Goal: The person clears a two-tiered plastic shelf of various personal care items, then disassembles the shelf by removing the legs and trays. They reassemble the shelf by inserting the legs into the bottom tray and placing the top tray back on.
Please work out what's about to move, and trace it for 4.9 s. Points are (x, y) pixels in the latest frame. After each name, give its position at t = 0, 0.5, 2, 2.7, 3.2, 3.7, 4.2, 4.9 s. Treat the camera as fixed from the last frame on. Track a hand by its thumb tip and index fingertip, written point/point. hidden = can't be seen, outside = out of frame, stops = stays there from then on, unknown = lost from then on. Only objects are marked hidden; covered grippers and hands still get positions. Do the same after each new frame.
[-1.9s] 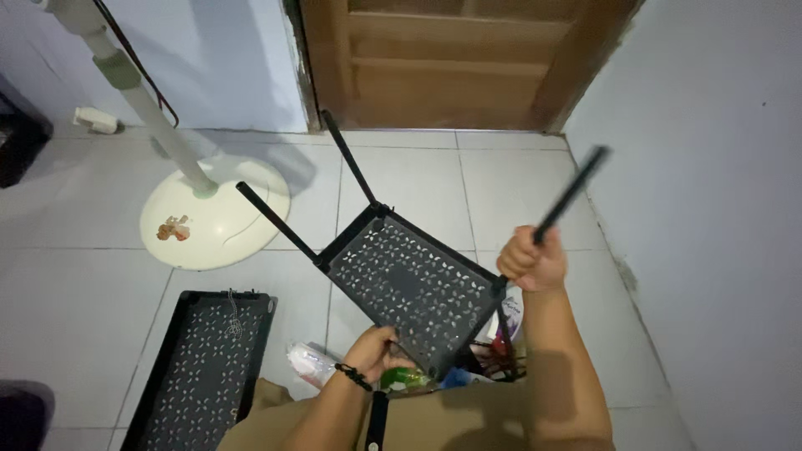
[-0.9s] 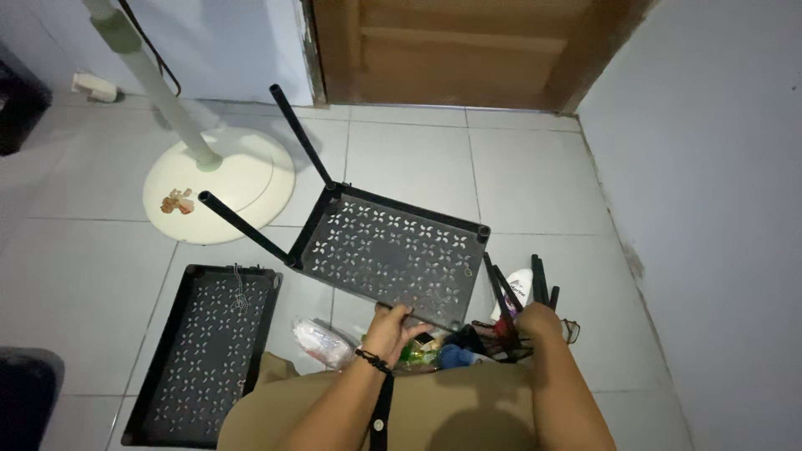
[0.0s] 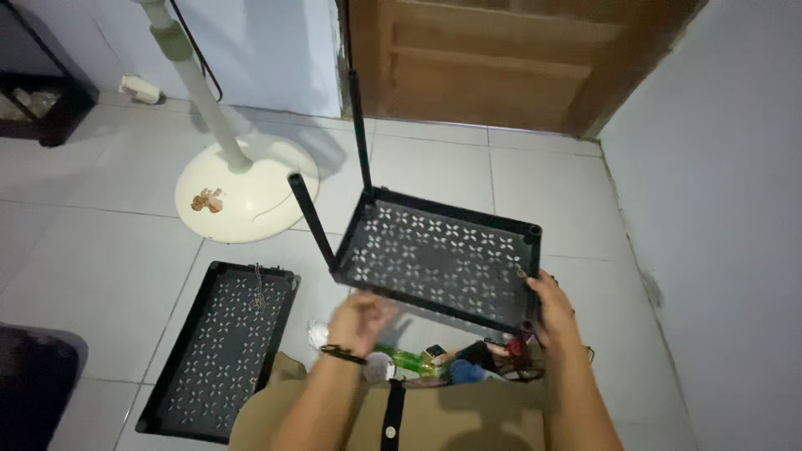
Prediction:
black perforated plastic tray: (439, 263) (435, 293) (433, 270) (447, 285) (410, 283) (404, 288) (408, 292) (424, 297)
black tubular shelf leg: (313, 222) (325, 332) (389, 363) (408, 243) (413, 251) (526, 267) (537, 304) (526, 317)
black tubular shelf leg: (361, 130) (329, 201) (359, 215) (431, 220) (431, 219) (388, 219) (387, 211) (423, 240)
left hand: (369, 294)/(372, 291) (351, 295)/(360, 299) (359, 299)/(358, 288) (369, 305)/(362, 294) (360, 304)/(348, 295) (353, 301)/(337, 287) (359, 299)/(343, 288) (370, 296)/(333, 265)
right hand: (527, 277)/(521, 267) (525, 286)/(516, 273) (380, 357)/(374, 354) (375, 243)/(379, 231) (381, 236)/(372, 228) (524, 286)/(531, 278) (528, 313)/(540, 309) (417, 240)/(395, 249)

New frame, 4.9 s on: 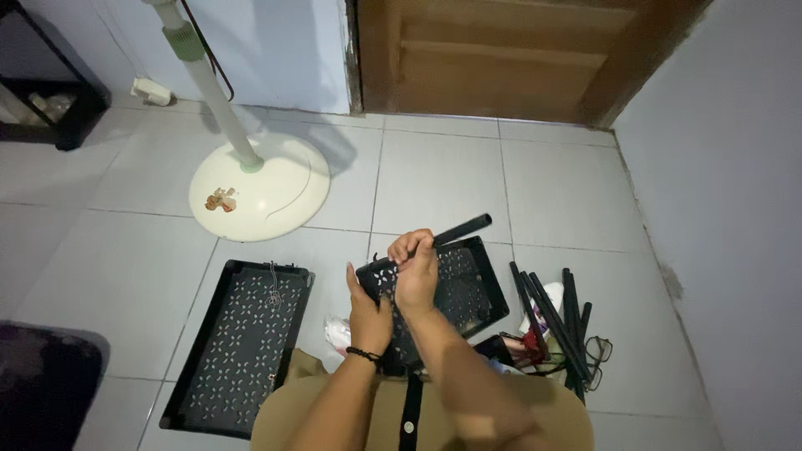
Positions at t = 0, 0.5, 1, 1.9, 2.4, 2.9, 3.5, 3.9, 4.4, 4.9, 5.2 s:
black perforated plastic tray: (439, 296) (441, 303) (431, 305) (423, 282) (428, 285) (421, 275) (426, 277) (442, 296) (434, 271) (427, 288) (429, 288)
black tubular shelf leg: (439, 239) (424, 230) (464, 231) (530, 298) stops
left hand: (385, 296)/(348, 265) (380, 301)/(359, 259) (377, 299)/(357, 257) (350, 289)/(327, 252) (356, 285)/(335, 246) (348, 282)/(324, 249) (348, 286)/(327, 253) (364, 282)/(346, 249) (352, 297)/(354, 274) (353, 307)/(354, 287) (359, 311)/(352, 287)
right hand: (433, 240)/(410, 249) (430, 227)/(409, 238) (447, 224)/(445, 244) (524, 277)/(524, 272) (485, 303)/(493, 289) (531, 278)/(528, 270) (548, 289)/(548, 288) (523, 280)/(521, 269) (510, 273)/(515, 268) (495, 288)/(498, 273) (495, 291)/(496, 271)

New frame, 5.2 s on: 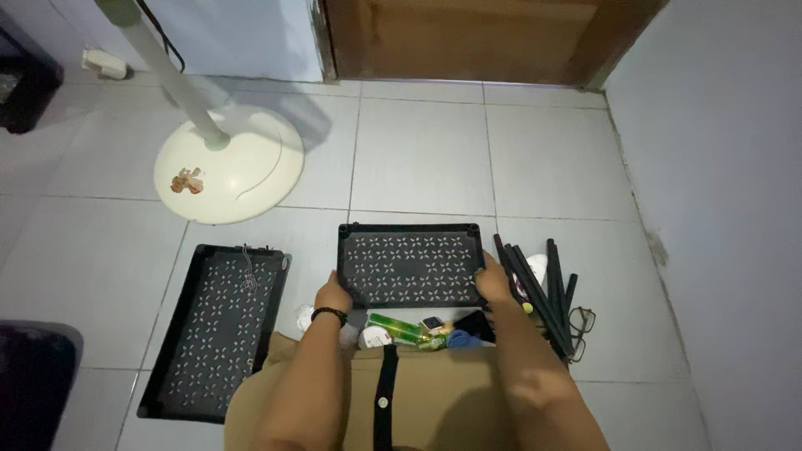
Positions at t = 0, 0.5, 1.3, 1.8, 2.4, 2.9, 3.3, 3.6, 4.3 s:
black perforated plastic tray: (411, 266) (412, 267) (415, 251) (409, 245) (416, 262) (427, 258) (423, 261) (417, 270) (431, 255)
left hand: (340, 291)/(332, 267) (349, 292)/(342, 272) (347, 276)/(328, 258) (331, 262)/(324, 256) (333, 272)/(325, 252) (336, 257)/(340, 243) (332, 259)/(344, 257) (332, 263)/(343, 263) (333, 247)/(342, 246)
right hand: (479, 266)/(480, 245) (512, 265)/(510, 263) (496, 266)/(499, 255) (499, 260)/(505, 239) (489, 262)/(496, 260) (494, 260)/(497, 242) (493, 265)/(501, 241) (493, 289)/(491, 248) (511, 255)/(515, 241)

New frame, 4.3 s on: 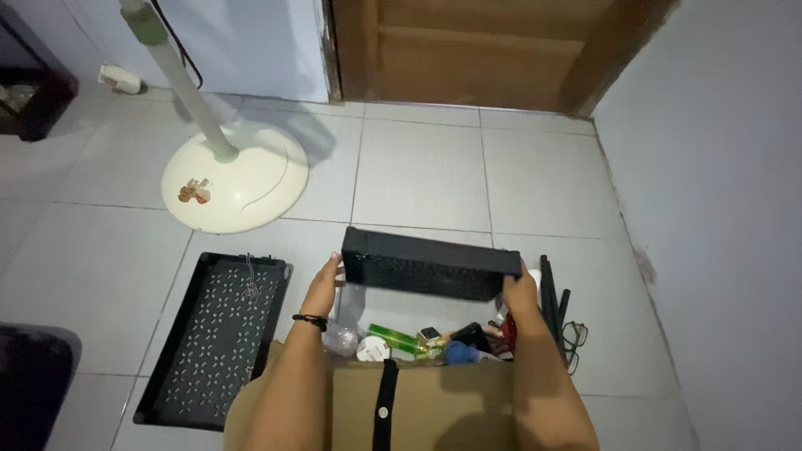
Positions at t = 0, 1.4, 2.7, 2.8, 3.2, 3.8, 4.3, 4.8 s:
black perforated plastic tray: (430, 264) (407, 273) stops
black tubular shelf leg: (507, 279) (507, 279) (507, 279) (506, 284) (522, 260) (532, 312) (518, 304) (501, 294)
left hand: (335, 255)/(344, 254) (348, 289)/(335, 286) (377, 306)/(378, 308) (379, 308)/(384, 308) (384, 318)/(382, 318) (386, 317)/(387, 318) (385, 319)/(385, 319) (392, 311)/(392, 308)
right hand: (507, 265)/(511, 252) (478, 286)/(473, 275) (506, 296)/(518, 284) (502, 296)/(517, 284) (510, 275)/(517, 270) (520, 315)/(512, 299) (510, 307)/(512, 305) (499, 321)/(496, 302)

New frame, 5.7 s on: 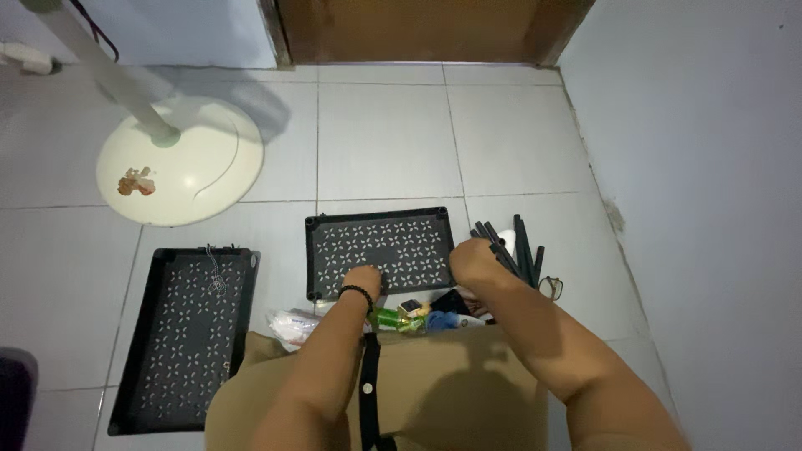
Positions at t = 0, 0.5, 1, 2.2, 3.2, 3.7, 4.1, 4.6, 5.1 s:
black tubular shelf leg: hidden hidden hidden (509, 260) (490, 195) (467, 179) (464, 180) (455, 176) (459, 174)
left hand: (369, 286)/(368, 284) (373, 282)/(371, 283) (370, 284)/(369, 283) (382, 297)/(392, 286) (386, 287)/(382, 271) (386, 288)/(384, 271) (387, 288)/(382, 270) (384, 292)/(383, 275) (388, 284)/(382, 270)
right hand: (474, 278)/(472, 268) (478, 290)/(477, 271) (466, 266)/(469, 262) (499, 279)/(504, 274) (489, 199)/(479, 196) (464, 190)/(466, 189) (465, 188)/(466, 186) (455, 191)/(454, 188) (444, 175)/(435, 172)

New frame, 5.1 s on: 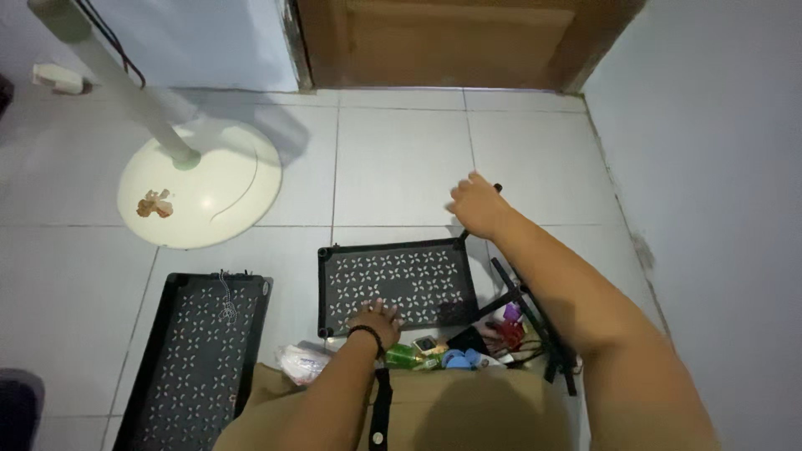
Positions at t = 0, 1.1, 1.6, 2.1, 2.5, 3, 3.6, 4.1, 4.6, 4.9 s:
black tubular shelf leg: hidden (584, 259) (484, 268) (351, 315) (330, 317) (319, 317) (319, 319) stops
black tubular shelf leg: (523, 304) (523, 304) (523, 304) (523, 304) (523, 304) (523, 304) (523, 304) (523, 304) (534, 297) (601, 239)
left hand: (400, 323)/(394, 306) (377, 324)/(384, 304) (317, 321)/(308, 317) (325, 316)/(312, 313) (321, 315)/(311, 314) (315, 325)/(309, 321) (320, 313)/(313, 313) (327, 307)/(321, 280) (334, 299)/(325, 280) (331, 297)/(323, 266)
right hand: (464, 214)/(454, 210) (569, 274)/(580, 269) (451, 283)/(451, 277) (339, 328)/(340, 322) (319, 329)/(325, 320) (308, 328)/(323, 322) (328, 339)/(328, 305) (601, 279)/(583, 284) (534, 298)/(542, 296) (596, 266)/(603, 260)

